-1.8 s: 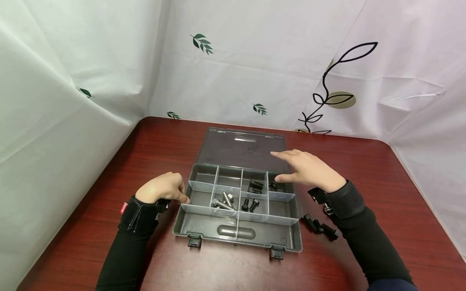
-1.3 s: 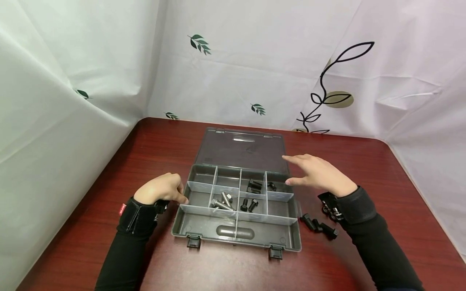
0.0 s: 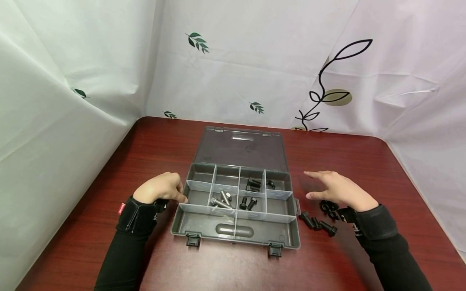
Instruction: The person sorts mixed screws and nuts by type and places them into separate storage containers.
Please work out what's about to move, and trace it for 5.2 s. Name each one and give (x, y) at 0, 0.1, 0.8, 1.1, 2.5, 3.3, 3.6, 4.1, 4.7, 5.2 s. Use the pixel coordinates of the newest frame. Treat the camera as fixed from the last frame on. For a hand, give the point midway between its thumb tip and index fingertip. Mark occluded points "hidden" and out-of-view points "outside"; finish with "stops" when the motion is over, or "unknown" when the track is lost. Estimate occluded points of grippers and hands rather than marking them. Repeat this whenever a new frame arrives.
black hex bolt: (306, 220) (306, 220) (306, 220) (306, 220) (306, 217) (312, 193) (307, 189) (297, 182) (287, 176) (278, 173)
right hand: (309, 187) (310, 189) (308, 208) (305, 214) (307, 217) (312, 194) (309, 190) (298, 184) (286, 178) (277, 176)

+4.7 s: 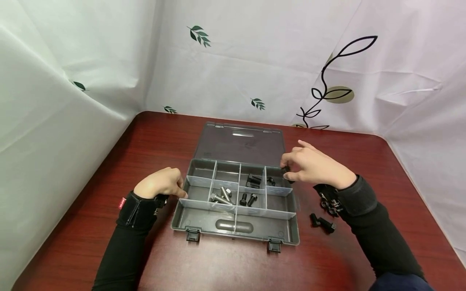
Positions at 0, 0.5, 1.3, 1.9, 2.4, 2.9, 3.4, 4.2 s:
black hex bolt: (288, 174) (279, 170) (266, 171) (253, 172) (246, 179) stops
right hand: (287, 175) (278, 173) (264, 173) (252, 174) (250, 164) (255, 159) (275, 157) (302, 164)

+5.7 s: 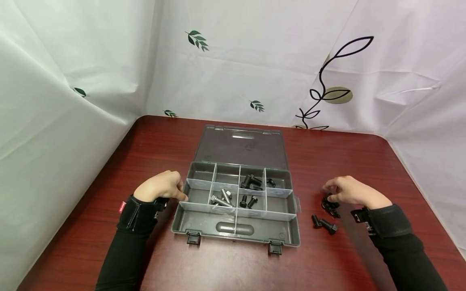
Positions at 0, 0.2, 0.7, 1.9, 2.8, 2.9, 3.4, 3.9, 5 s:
black hex bolt: (331, 201) (331, 201) (331, 200) (330, 198) (326, 185) (324, 184) (312, 178) (303, 174) (280, 166)
right hand: (330, 197) (330, 200) (331, 200) (329, 198) (325, 185) (323, 183) (311, 178) (301, 174) (278, 167)

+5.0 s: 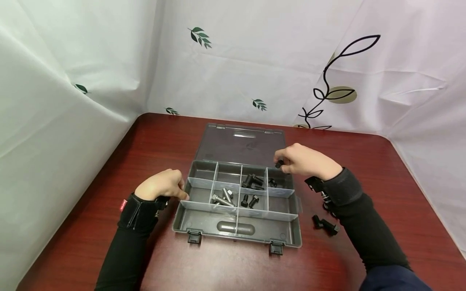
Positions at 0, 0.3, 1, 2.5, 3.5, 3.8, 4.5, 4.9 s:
black hex bolt: (282, 167) (275, 167) (262, 169) (257, 179) stops
right hand: (281, 167) (273, 167) (261, 170) (268, 166) (293, 167) (302, 170) (317, 179) (322, 189)

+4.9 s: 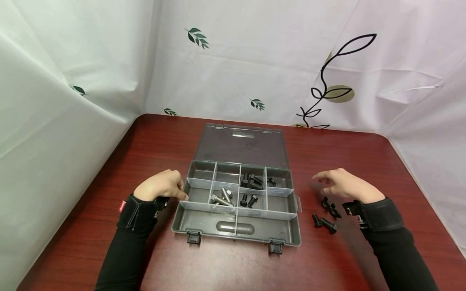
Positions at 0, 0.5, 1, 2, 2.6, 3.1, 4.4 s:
black wing nut: (325, 204) (325, 204) (325, 204) (325, 202) (324, 199) (321, 190) (298, 176)
right hand: (321, 188) (327, 200) (327, 203) (327, 204) (328, 199) (325, 190) (301, 176)

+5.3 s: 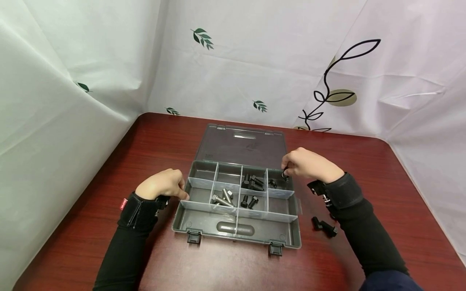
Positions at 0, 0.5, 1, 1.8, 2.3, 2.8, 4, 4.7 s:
black wing nut: (284, 175) (280, 184) stops
right hand: (287, 174) (281, 170) (285, 169) (310, 178) (319, 184) (327, 191) (333, 212) (334, 214)

